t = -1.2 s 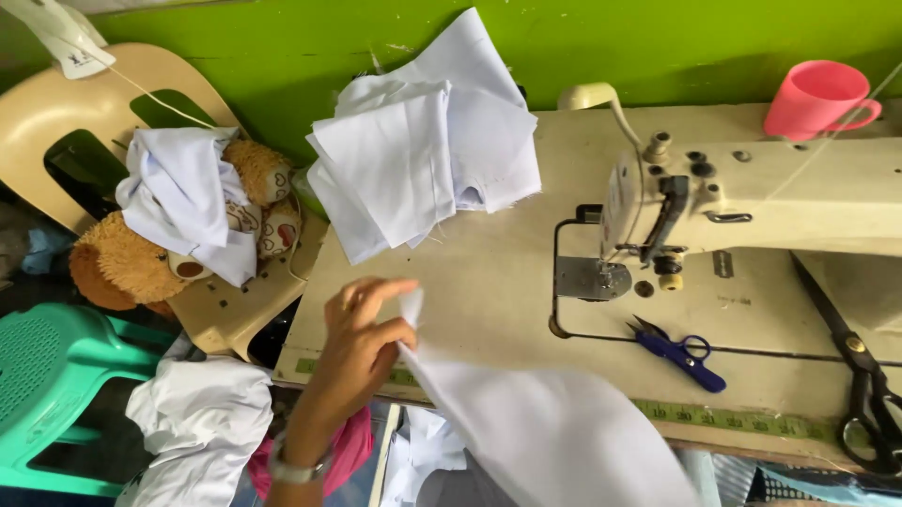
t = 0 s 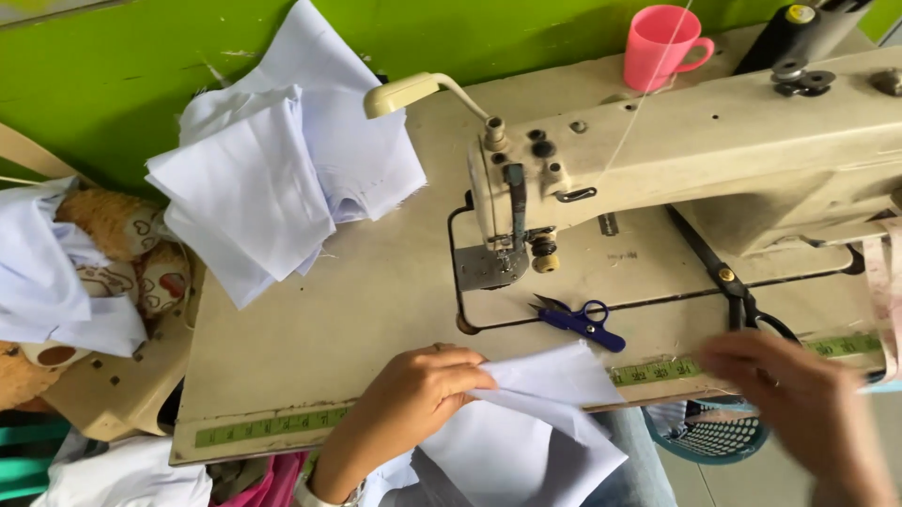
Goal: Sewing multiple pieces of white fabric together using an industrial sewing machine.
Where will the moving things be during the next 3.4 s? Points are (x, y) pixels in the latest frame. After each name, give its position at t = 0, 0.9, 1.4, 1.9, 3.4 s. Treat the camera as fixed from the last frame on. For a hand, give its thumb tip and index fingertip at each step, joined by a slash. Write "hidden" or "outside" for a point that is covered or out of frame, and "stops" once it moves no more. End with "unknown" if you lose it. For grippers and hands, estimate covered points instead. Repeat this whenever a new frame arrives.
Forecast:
white fabric piece: (510, 411) (522, 415) (505, 413) (509, 417) (426, 339)
left hand: (476, 396)/(492, 392) (465, 403)/(489, 401) (486, 385)/(455, 387) (497, 403)/(480, 396) (510, 318)/(505, 290)
right hand: (714, 371)/(705, 356) (619, 379)/(626, 323) (580, 376)/(562, 361) (573, 393)/(592, 395) (537, 314)/(508, 293)

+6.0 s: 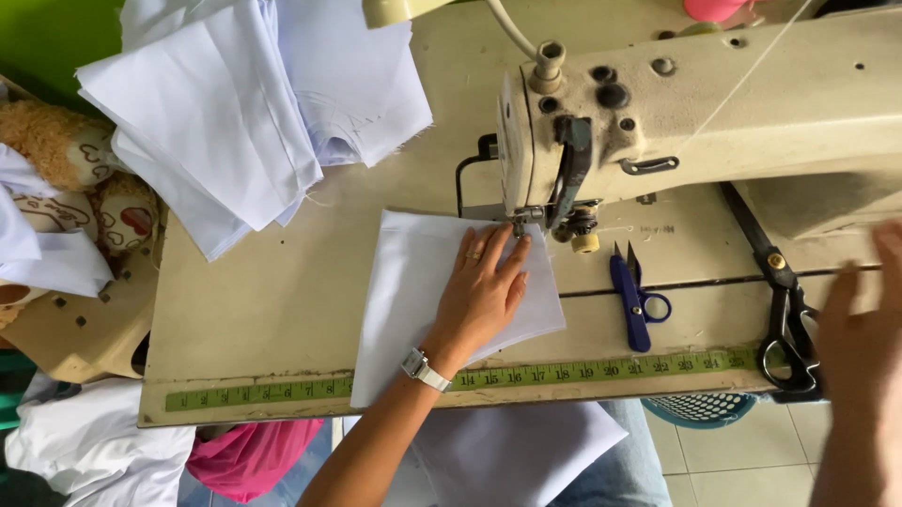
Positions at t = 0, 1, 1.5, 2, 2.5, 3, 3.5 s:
white fabric piece: (434, 296) (454, 301) (449, 293) (441, 267) (426, 226) (425, 202) (424, 195)
left hand: (524, 273)/(529, 244) (531, 337)/(533, 341) (508, 358)/(535, 339) (500, 335)/(524, 315) (492, 283)/(514, 266) (484, 258)/(507, 247) (480, 246)/(503, 235)
right hand: (825, 277)/(839, 233) (584, 349)/(562, 332) (581, 352)/(548, 332) (566, 329)/(538, 312) (556, 278)/(530, 266) (745, 258)/(739, 227) (868, 253)/(877, 234)

